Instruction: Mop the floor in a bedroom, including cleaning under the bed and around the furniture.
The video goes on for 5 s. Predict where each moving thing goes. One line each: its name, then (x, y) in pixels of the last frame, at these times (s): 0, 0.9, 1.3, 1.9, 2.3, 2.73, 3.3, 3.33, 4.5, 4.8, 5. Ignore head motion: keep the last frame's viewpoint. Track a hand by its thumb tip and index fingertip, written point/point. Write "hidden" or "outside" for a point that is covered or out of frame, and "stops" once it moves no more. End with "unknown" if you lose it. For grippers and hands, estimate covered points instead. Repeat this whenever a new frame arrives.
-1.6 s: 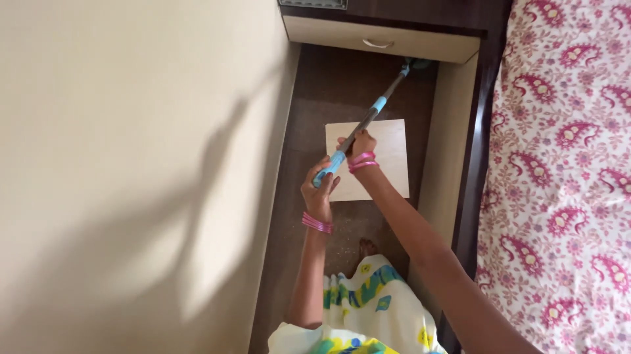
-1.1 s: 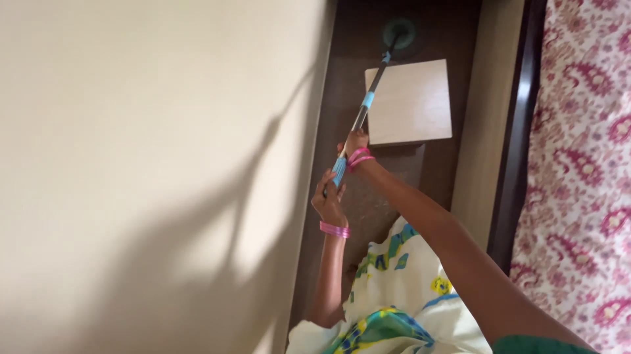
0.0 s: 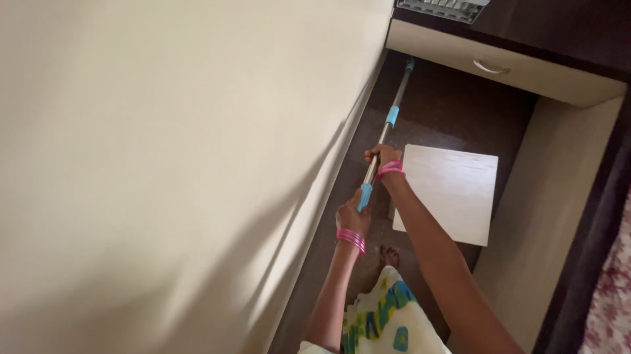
spin mop with blue and steel handle: (392, 115) (469, 125) (463, 137) (349, 219) (364, 217) (370, 184) (374, 125) (374, 119) (399, 19) (386, 58) (412, 77)
square light wooden box stool: (447, 193) (447, 193) (447, 193) (447, 193) (447, 193) (447, 193) (458, 161) (459, 157) (490, 110) (489, 104) (489, 104)
left hand: (365, 207)/(359, 191) (407, 203)/(413, 182) (391, 211)/(395, 191) (297, 345)/(262, 315) (359, 239)/(341, 220) (386, 177)/(376, 160) (402, 103)/(406, 103) (403, 99)/(407, 97) (436, 36)/(435, 40) (419, 62)/(418, 63) (428, 81)/(430, 71)
right hand: (376, 146)/(375, 147) (440, 144)/(444, 148) (432, 151)/(436, 153) (332, 195)/(330, 196) (384, 212)/(376, 217) (435, 231)/(427, 236) (447, 197)/(439, 205) (447, 194)/(439, 201) (481, 116)/(478, 117) (436, 120)/(439, 109) (439, 87)/(465, 39)

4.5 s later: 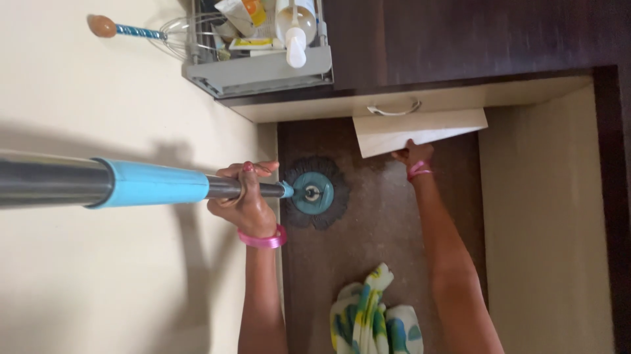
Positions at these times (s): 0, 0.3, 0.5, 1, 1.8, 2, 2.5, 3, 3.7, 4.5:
spin mop with blue and steel handle: (153, 184) (189, 225) (235, 257) outside outside outside outside outside outside outside
left hand: (248, 163)/(249, 167) (253, 196)/(252, 198) (263, 257)/(265, 225) unknown
right hand: (410, 139)/(407, 140) (347, 200)/(344, 181) outside/(223, 289) outside outside outside outside outside outside outside

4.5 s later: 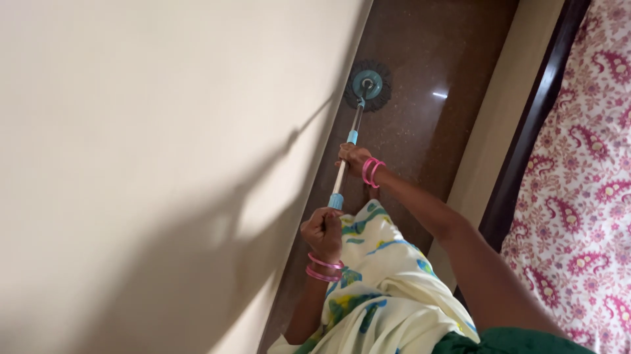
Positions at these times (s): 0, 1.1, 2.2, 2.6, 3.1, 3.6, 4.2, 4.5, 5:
spin mop with blue and steel handle: (352, 137) (373, 77) (330, 176) (382, 100) (392, 124) (322, 231) (324, 240) (371, 213) (400, 249)
left hand: (331, 211)/(338, 215) (365, 130)/(370, 127) (300, 247)/(304, 250) (356, 151)/(358, 153) (357, 173)/(358, 176) (279, 311)/(284, 310) (280, 315)/(284, 318) (341, 279)/(341, 282) (368, 315)/(367, 316)
right hand: (337, 165)/(344, 160) (363, 119)/(366, 106) (319, 188)/(325, 185) (366, 131)/(375, 124) (369, 148)/(381, 145) (306, 236)/(314, 233) (314, 238)/(318, 237) (365, 214)/(364, 213) (376, 243)/(387, 243)

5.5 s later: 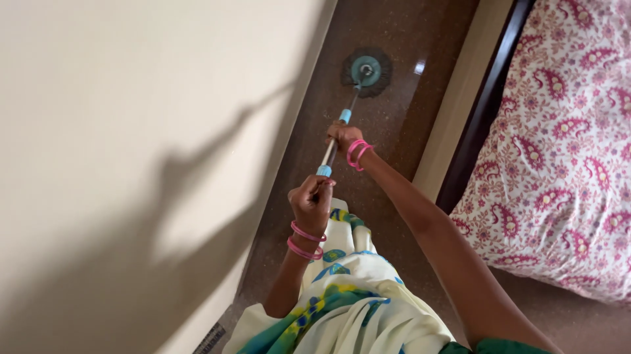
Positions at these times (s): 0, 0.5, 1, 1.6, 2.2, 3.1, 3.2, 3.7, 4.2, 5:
spin mop with blue and steel handle: (345, 116) (309, 145) (259, 251) (252, 261) (336, 198) (304, 267) (282, 280) outside (249, 272) (325, 250)
left hand: (330, 181)/(331, 184) (295, 218)/(299, 221) outside outside (302, 272)/(304, 277) outside outside outside outside (271, 308)/(274, 313)
right hand: (330, 140)/(331, 136) (298, 156)/(298, 155) (257, 257)/(262, 252) (249, 265)/(255, 262) (322, 205)/(326, 203) (296, 254)/(303, 257) (279, 269)/(284, 269) (234, 339)/(237, 332) (248, 267)/(254, 264) (307, 247)/(320, 249)

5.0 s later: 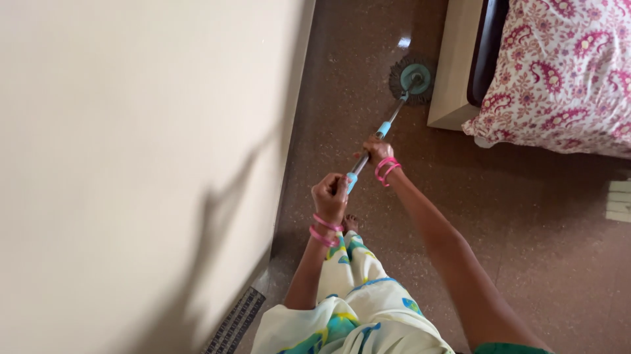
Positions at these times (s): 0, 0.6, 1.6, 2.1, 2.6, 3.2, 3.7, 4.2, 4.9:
spin mop with blue and steel handle: (384, 129) (294, 274) (329, 185) (377, 213) (387, 267) (329, 208) (293, 220) (280, 348) outside
left hand: (346, 175)/(350, 181) outside (305, 260)/(306, 263) (330, 270)/(330, 277) (334, 323)/(333, 327) (306, 302)/(309, 303) (280, 316)/(286, 316) outside outside
right hand: (355, 152)/(369, 151) (281, 274)/(289, 269) (318, 203)/(323, 199) (344, 219)/(355, 217) (348, 251)/(361, 253) (318, 216)/(322, 214) (291, 234)/(296, 230) (282, 329)/(285, 321) outside

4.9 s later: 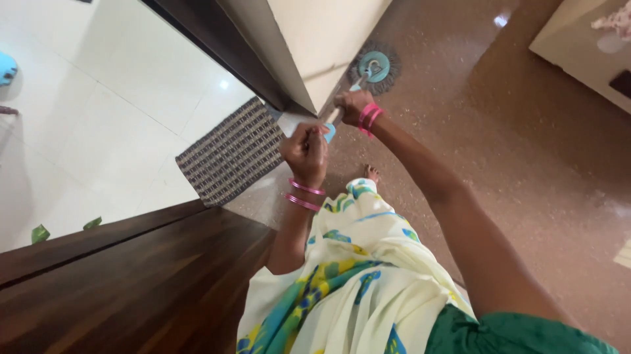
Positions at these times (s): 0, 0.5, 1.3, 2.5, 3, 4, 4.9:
spin mop with blue and steel handle: (354, 90) (402, 41) (471, 59) (318, 90) (390, 104) (393, 223) (402, 204)
left hand: (316, 125)/(324, 132) (368, 73)/(372, 82) (423, 58)/(424, 68) (250, 102)/(261, 106) (314, 90)/(317, 103) (365, 181)/(356, 187) (373, 166)/(365, 173)
right hand: (342, 110)/(340, 109) (370, 79)/(382, 73) (416, 83)/(431, 90) (293, 107)/(304, 108) (352, 111)/(359, 115) (371, 195)/(373, 200) (382, 184)/(383, 185)

